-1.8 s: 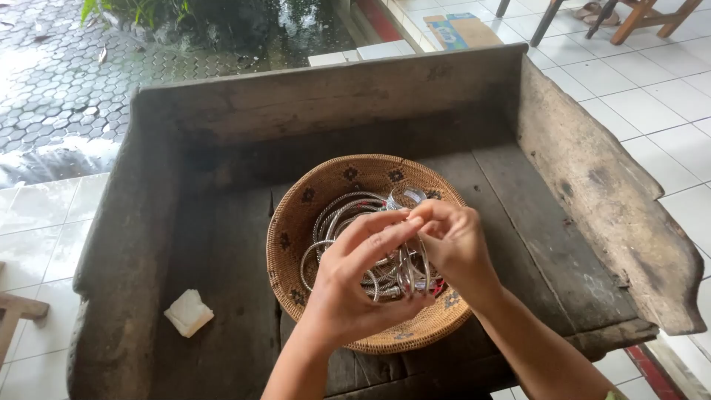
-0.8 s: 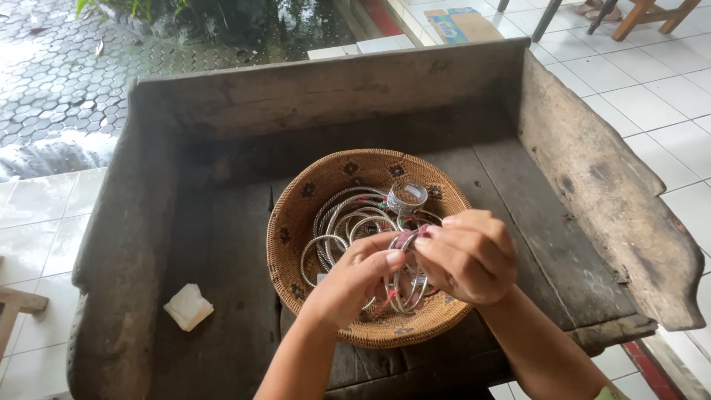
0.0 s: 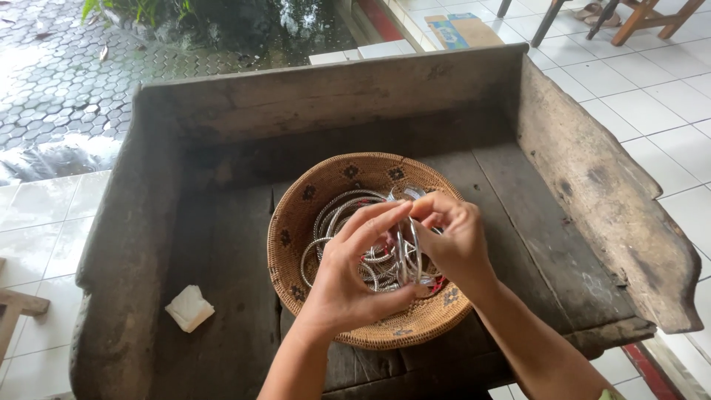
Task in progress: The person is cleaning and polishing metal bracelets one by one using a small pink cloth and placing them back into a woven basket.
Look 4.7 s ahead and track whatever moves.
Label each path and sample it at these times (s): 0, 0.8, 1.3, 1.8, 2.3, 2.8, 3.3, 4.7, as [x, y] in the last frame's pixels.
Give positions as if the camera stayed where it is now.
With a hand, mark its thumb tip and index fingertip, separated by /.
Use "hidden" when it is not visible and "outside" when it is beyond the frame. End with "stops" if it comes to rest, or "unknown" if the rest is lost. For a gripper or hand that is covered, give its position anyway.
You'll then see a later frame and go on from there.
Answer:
silver multi-band bangle: [408, 251] [389, 236] [387, 235] [390, 226] [392, 244] [371, 237] [377, 231] [376, 218]
small pink cloth: [402, 230] [389, 234] [422, 226] [406, 221] [391, 233] [391, 237] [383, 230] [381, 236]
left hand: [416, 286]/[409, 206] [410, 274]/[392, 196] [403, 265]/[393, 206] [409, 306]/[381, 174] [416, 274]/[400, 199] [382, 261]/[395, 202] [401, 269]/[376, 186] [402, 258]/[366, 174]
right hand: [399, 221]/[402, 221] [385, 233]/[396, 232] [399, 217]/[408, 218] [406, 210]/[413, 211] [396, 229]/[398, 231] [395, 219]/[404, 217] [386, 232]/[388, 231] [395, 227]/[388, 227]

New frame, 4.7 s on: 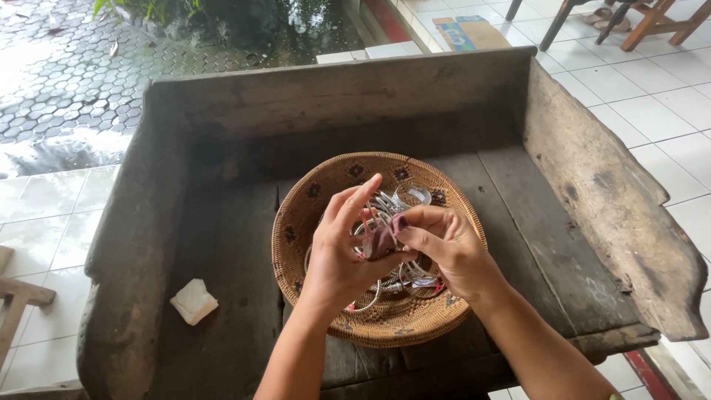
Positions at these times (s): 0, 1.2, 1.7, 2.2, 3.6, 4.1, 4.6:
silver multi-band bangle: [381, 219] [394, 226] [383, 219] [370, 214] [371, 198] [371, 197] [388, 193]
small pink cloth: [386, 237] [393, 235] [391, 234] [383, 228] [394, 222] [426, 185] [394, 207]
left hand: [406, 259]/[373, 175] [401, 261]/[391, 173] [411, 259]/[359, 165] [394, 243]/[357, 174] [335, 212]/[342, 217] [383, 225]/[389, 216] [398, 231]/[397, 233]
right hand: [400, 228]/[393, 228] [409, 206]/[400, 222] [408, 212]/[399, 229] [397, 223]/[391, 234] [410, 209]/[389, 213] [457, 180]/[446, 177] [400, 238]/[405, 232]

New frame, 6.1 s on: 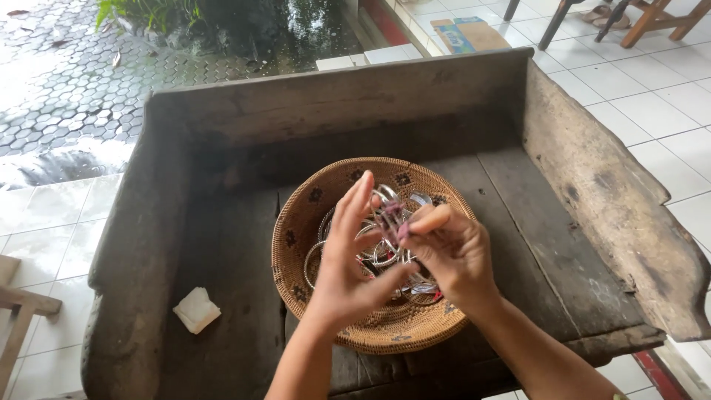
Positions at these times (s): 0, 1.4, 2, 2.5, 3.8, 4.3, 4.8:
silver multi-band bangle: [389, 220] [394, 234] [371, 241] [373, 239] [378, 240] [391, 255] [386, 234]
small pink cloth: [394, 220] [399, 223] [434, 198] [392, 226] stops
left hand: [413, 266]/[368, 177] [411, 274]/[392, 189] [324, 215]/[393, 207] [374, 224]/[382, 213] [370, 228]/[387, 214] [381, 228]/[403, 224] [401, 252]/[391, 202]
right hand: [405, 245]/[412, 242] [409, 233]/[400, 230] [473, 182]/[466, 179] [382, 237]/[381, 235] [386, 236]/[383, 237] [394, 222]/[396, 234] [388, 254]/[399, 244]

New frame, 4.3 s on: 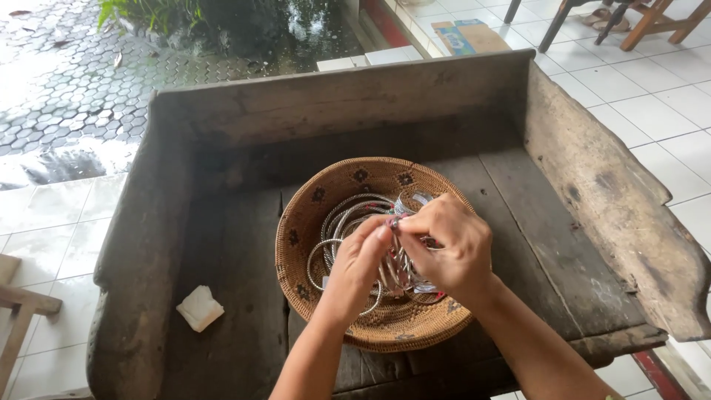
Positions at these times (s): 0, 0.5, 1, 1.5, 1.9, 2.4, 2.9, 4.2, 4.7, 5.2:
silver multi-band bangle: [394, 253] [389, 233] [377, 228] [396, 259] [393, 274] [396, 252] [405, 238] [403, 240] [413, 287] hidden
small pink cloth: [397, 226] [394, 224] [391, 222] [403, 224] [399, 249] [402, 221] [413, 212] [414, 208] [462, 269] hidden
left hand: [384, 227]/[405, 223] [405, 250]/[395, 201] [377, 231]/[387, 196] [389, 231]/[412, 215] [391, 235]/[416, 256] [398, 246]/[402, 210] [421, 274]/[398, 192] [418, 273]/[412, 200] [469, 346]/[451, 277] [441, 369]/[395, 238]
right hand: [398, 221]/[399, 232] [391, 252]/[402, 242] [389, 238]/[395, 232] [401, 229]/[401, 236] [395, 261]/[402, 267] [395, 229]/[404, 235] [407, 216]/[407, 220] [409, 219]/[417, 221] [443, 225]/[463, 281] [514, 217]/[457, 254]

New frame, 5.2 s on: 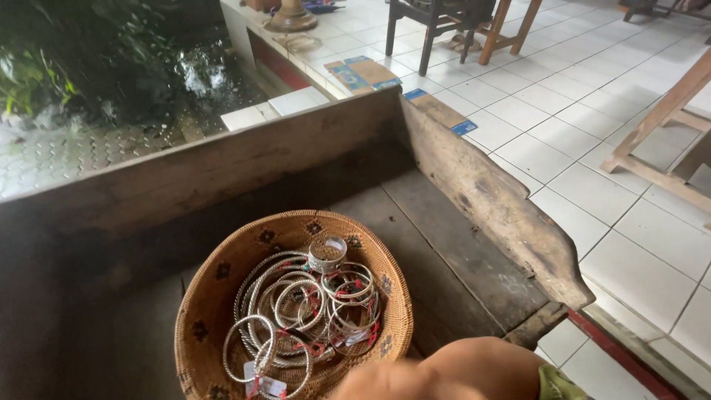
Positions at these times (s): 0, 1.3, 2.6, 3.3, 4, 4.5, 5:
silver multi-band bangle: hidden [318, 314] [286, 289] [311, 297] [291, 300] [290, 293] [314, 291]
small pink cloth: hidden [308, 272] [310, 284] [321, 274] [310, 286] [317, 300] [336, 262]
left hand: outside/[250, 366] [341, 349]/[300, 283] [317, 320]/[249, 256] [329, 327]/[278, 259] [310, 319]/[271, 264] [306, 330]/[261, 264] [278, 303]/[299, 288]
right hand: [310, 370]/[296, 394] [302, 276]/[301, 284] [320, 287]/[314, 281] [322, 278]/[323, 265] [312, 289]/[313, 281] [320, 307]/[322, 299] [344, 259]/[338, 247]

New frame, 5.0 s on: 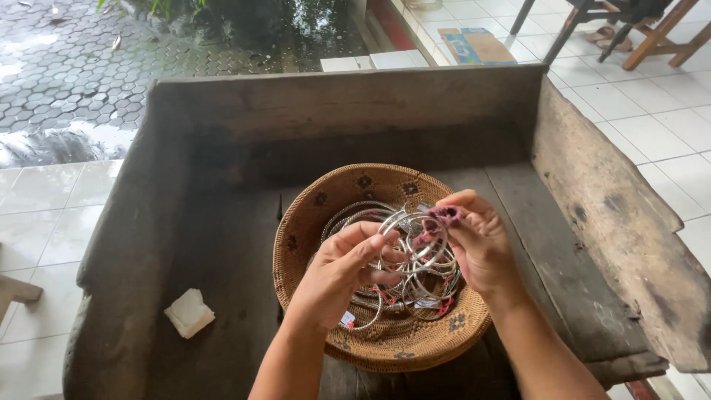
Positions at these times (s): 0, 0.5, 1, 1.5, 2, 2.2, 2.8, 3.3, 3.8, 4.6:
silver multi-band bangle: [412, 241] [409, 235] [406, 234] [413, 234] [411, 238] [407, 244] [405, 240] [392, 238] [394, 247] [414, 239]
small pink cloth: [438, 222] [428, 208] [419, 207] [419, 211] [408, 233] [410, 221] [412, 218] [398, 225] [398, 232] [421, 218]
left hand: [384, 238]/[400, 234] [404, 260]/[408, 233] [405, 267]/[410, 247] [410, 262]/[405, 261] [404, 260]/[413, 245] [407, 264]/[413, 252] [401, 258]/[407, 248] [395, 250]/[399, 241] [390, 249]/[397, 244] [413, 263]/[417, 260]
right hand: [447, 222]/[444, 209] [438, 212]/[432, 209] [429, 210]/[417, 204] [432, 210]/[419, 200] [410, 249]/[396, 242] [430, 225]/[406, 220] [429, 221]/[406, 217] [415, 237]/[393, 233] [410, 242]/[388, 237] [426, 221]/[417, 215]

